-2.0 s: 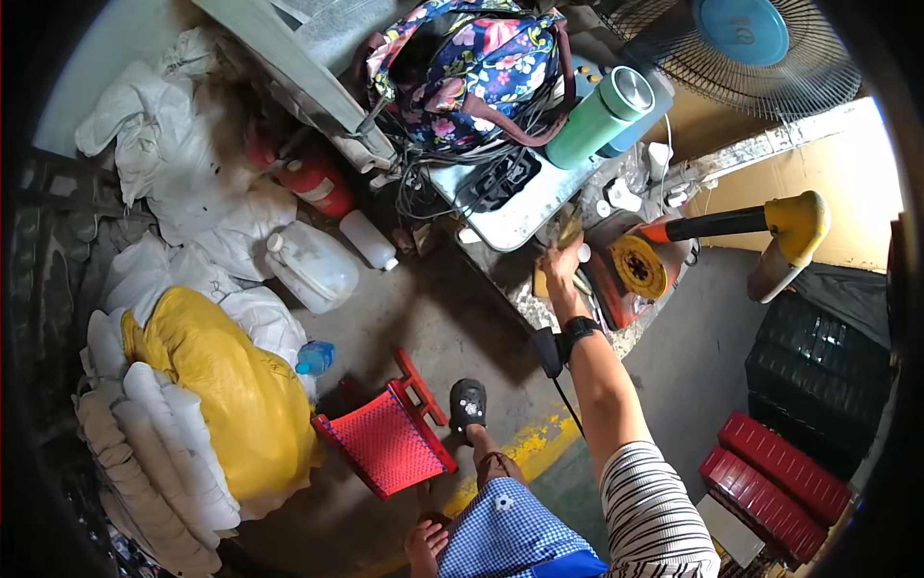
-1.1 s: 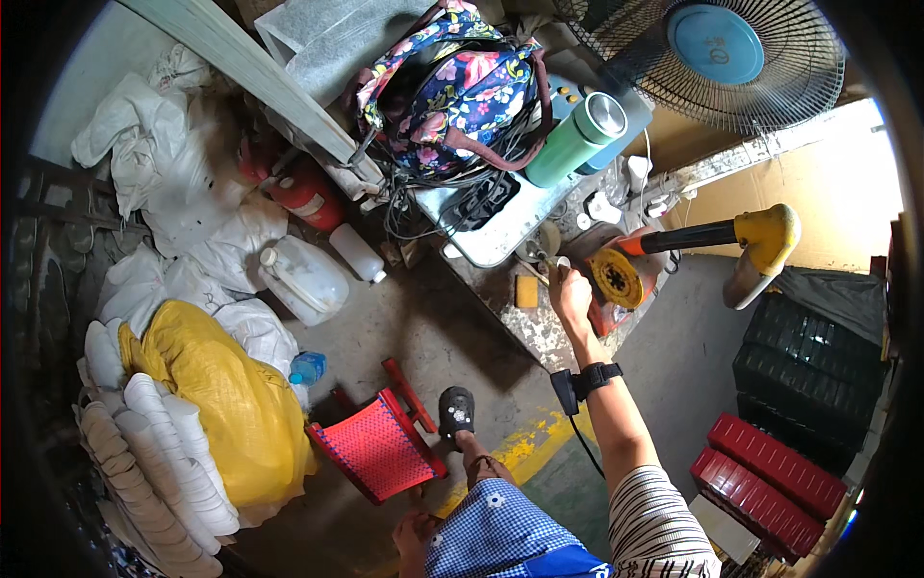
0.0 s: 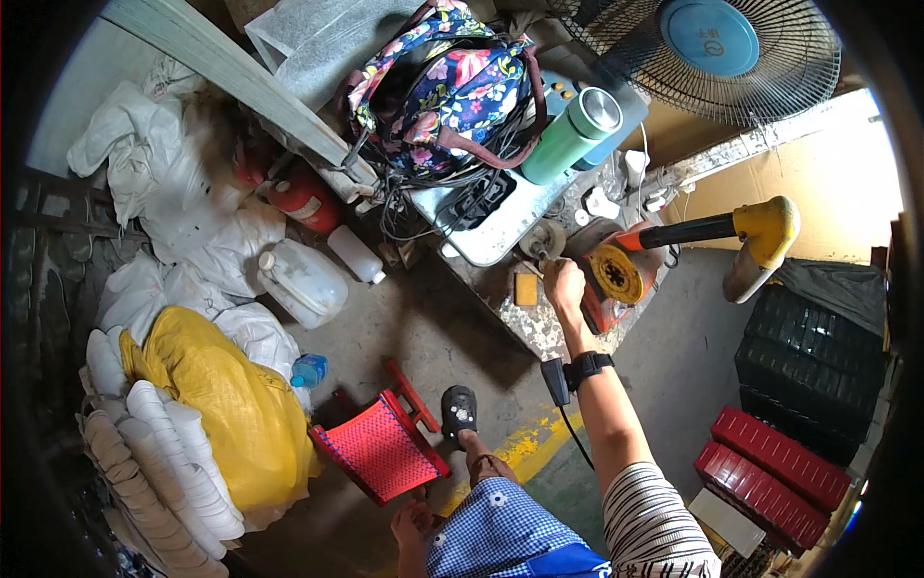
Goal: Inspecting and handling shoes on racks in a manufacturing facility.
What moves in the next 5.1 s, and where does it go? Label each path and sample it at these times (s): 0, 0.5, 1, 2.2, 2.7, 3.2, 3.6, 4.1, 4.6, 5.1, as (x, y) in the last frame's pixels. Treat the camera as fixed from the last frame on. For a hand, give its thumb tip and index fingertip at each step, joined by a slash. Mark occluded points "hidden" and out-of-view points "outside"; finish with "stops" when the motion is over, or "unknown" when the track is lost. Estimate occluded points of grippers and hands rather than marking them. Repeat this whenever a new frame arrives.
wooden-handled brush: (549, 262) (549, 258) (551, 272) (552, 257) (553, 248) (555, 257) (563, 267) (574, 268) (590, 334) (538, 512)
left hand: (407, 509)/(412, 503) (409, 506)/(413, 501) (410, 501)/(414, 496) (406, 496)/(410, 488) (402, 495)/(407, 489) (405, 493)/(409, 488) (406, 492)/(411, 487) (416, 513)/(421, 505) (421, 552)/(423, 541) outside
right hand: (549, 259)/(557, 272) (550, 255)/(553, 264) (549, 278)/(553, 278) (560, 258)/(560, 258) (559, 249)/(557, 248) (565, 263)/(559, 266) (582, 276)/(570, 284) (590, 277)/(578, 287) (620, 355)/(610, 366) (564, 508)/(566, 513)

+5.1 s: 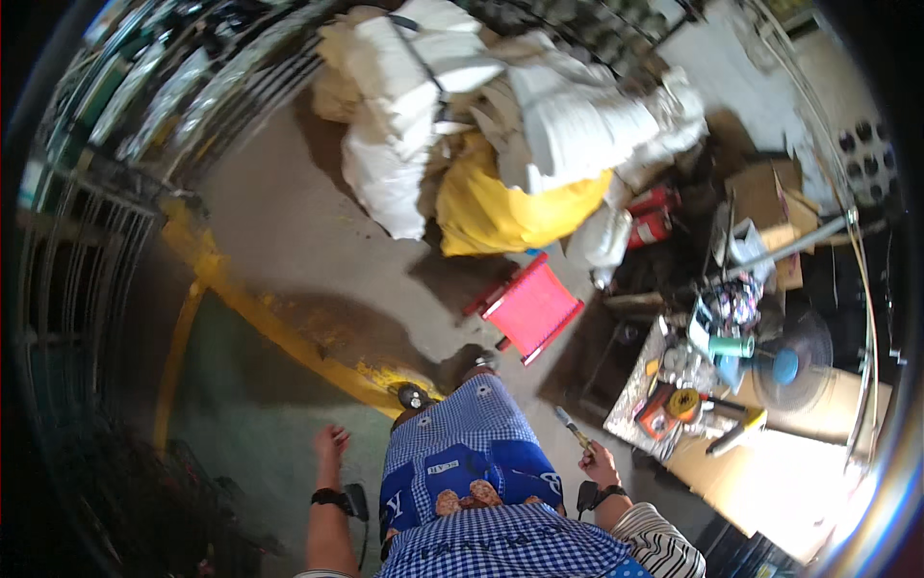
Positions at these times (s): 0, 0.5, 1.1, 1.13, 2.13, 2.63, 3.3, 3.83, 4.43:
wooden-handled brush: (573, 429) (376, 234) (221, 93) (216, 91) outside outside outside stops
left hand: (329, 425)/(334, 424) (305, 395)/(313, 392) (228, 329)/(237, 327) (229, 336)/(238, 335) (162, 57)/(168, 54) outside outside outside outside
right hand: (593, 440)/(588, 445) (413, 245)/(411, 260) (238, 99)/(231, 108) (231, 95)/(224, 104) outside outside outside stops

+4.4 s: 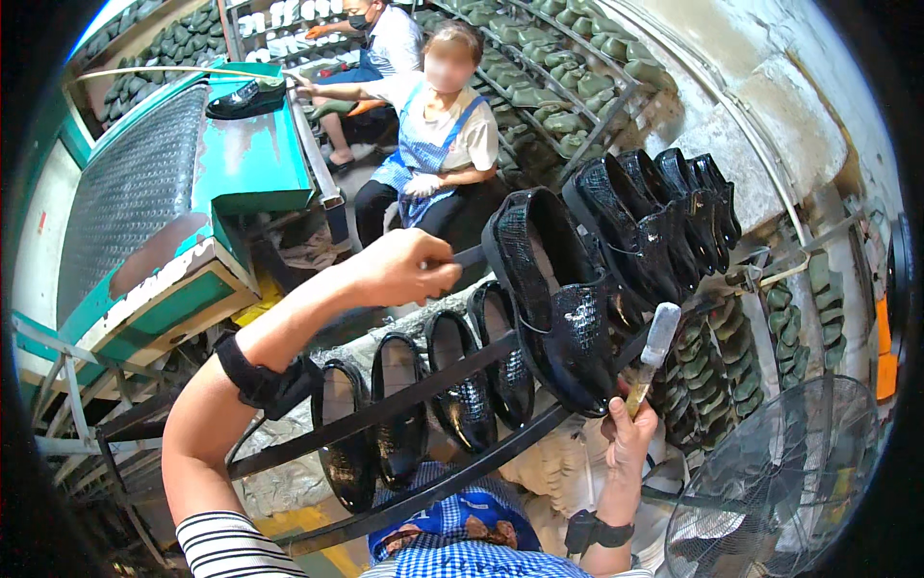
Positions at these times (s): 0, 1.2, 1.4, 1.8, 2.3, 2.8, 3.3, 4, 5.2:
wooden-handled brush: (648, 367) (640, 365) (638, 366) (639, 394) (598, 492) (539, 548) outside outside outside
left hand: (455, 275)/(440, 283) (509, 330)/(496, 316) (496, 354)/(480, 344) (501, 374)/(489, 365) (591, 506)/(581, 502) outside (390, 542)/(387, 544) outside outside
right hand: (612, 399)/(620, 383) (605, 399)/(613, 386) (608, 399)/(612, 383) (612, 427)/(612, 411) (582, 514)/(579, 504) (525, 568)/(523, 573) outside outside outside

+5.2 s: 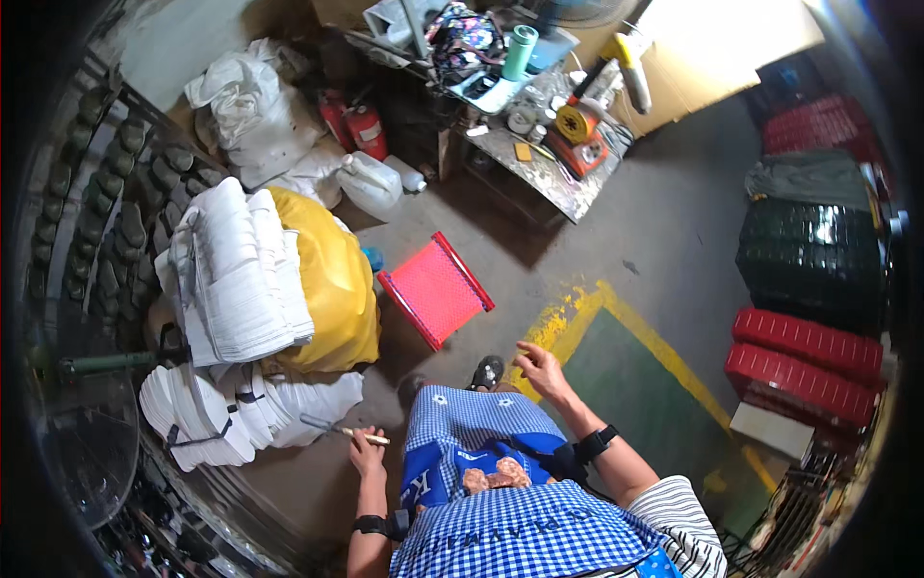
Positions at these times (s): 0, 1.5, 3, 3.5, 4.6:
wooden-handled brush: (344, 431) (412, 341) (403, 331) stops
left hand: (355, 429)/(364, 429) (419, 339)/(428, 331) (408, 324)/(420, 322) (405, 328)/(418, 324) (409, 335)/(414, 330)
right hand: (518, 359)/(518, 345) (474, 61)/(474, 56) (468, 57)/(476, 48) (462, 63)/(469, 54) (466, 68)/(471, 56)

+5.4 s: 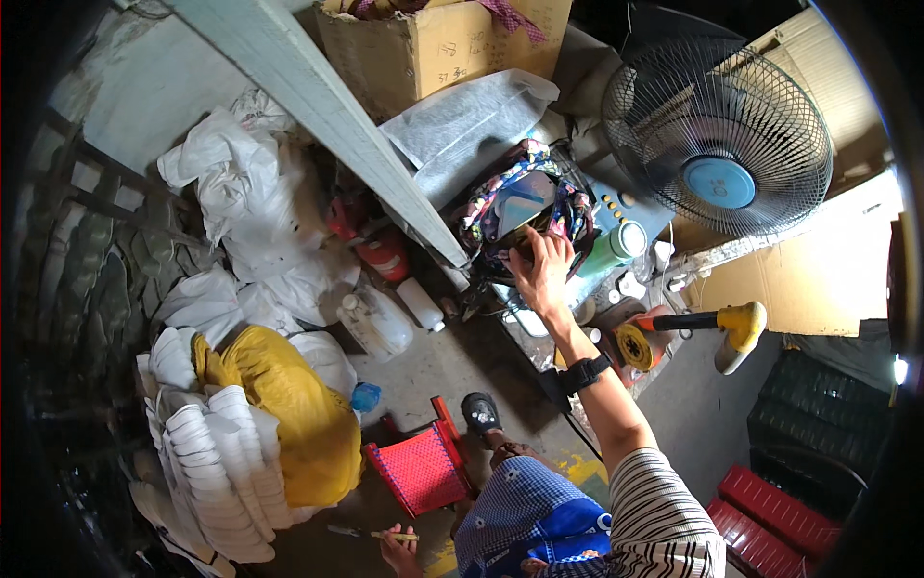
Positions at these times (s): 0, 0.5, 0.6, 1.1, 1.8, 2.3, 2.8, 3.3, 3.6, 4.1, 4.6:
wooden-handled brush: (374, 535) (395, 548) (400, 557) outside outside outside outside hidden hidden hidden hidden
floral handbag: (527, 212) (534, 243) (534, 243) (534, 243) hidden hidden hidden hidden hidden hidden hidden
left hand: (383, 533)/(391, 529) (404, 547)/(410, 540) (412, 556)/(416, 549) outside outside outside outside outside outside unknown
right hand: (518, 252)/(530, 227) (466, 445)/(463, 438) (468, 484)/(466, 476) outside outside outside outside unknown

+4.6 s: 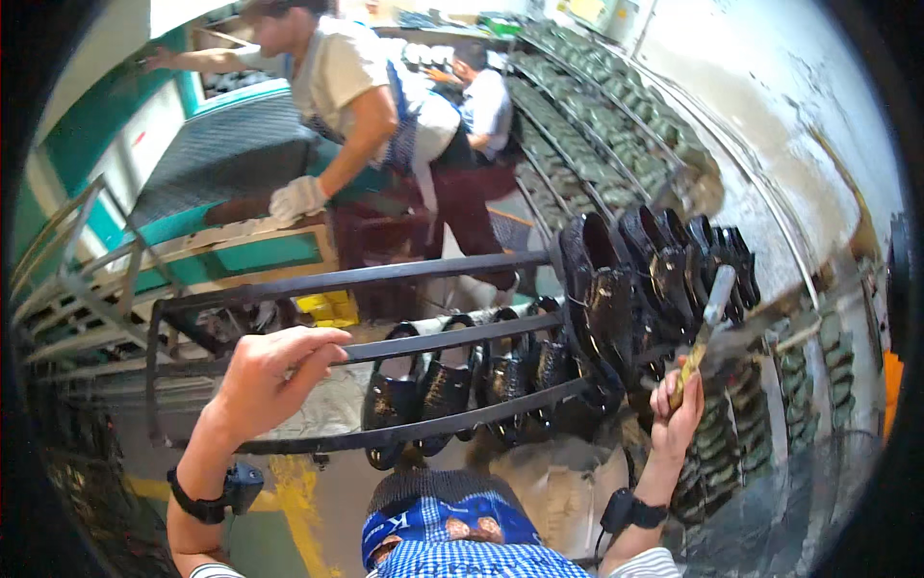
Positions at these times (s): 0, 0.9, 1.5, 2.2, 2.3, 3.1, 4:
wooden-handled brush: (703, 334) (699, 335) (714, 346) (705, 333) (705, 333) (717, 351) (706, 367)
glossy black loafer: (599, 301) (599, 301) (595, 308) (589, 300) (591, 299) (625, 308) (630, 288)
left hand: (325, 350)/(342, 337) (541, 307)/(552, 282) (608, 288)/(595, 270) (577, 287)/(577, 284) (579, 288)/(578, 284) (618, 336)/(627, 328) (676, 285)/(664, 253)
right hand: (697, 375)/(683, 358) (693, 369)/(685, 360) (698, 374)/(700, 369) (692, 361)/(692, 356) (692, 360)/(691, 355) (694, 359)/(690, 358) (684, 374)/(681, 373)

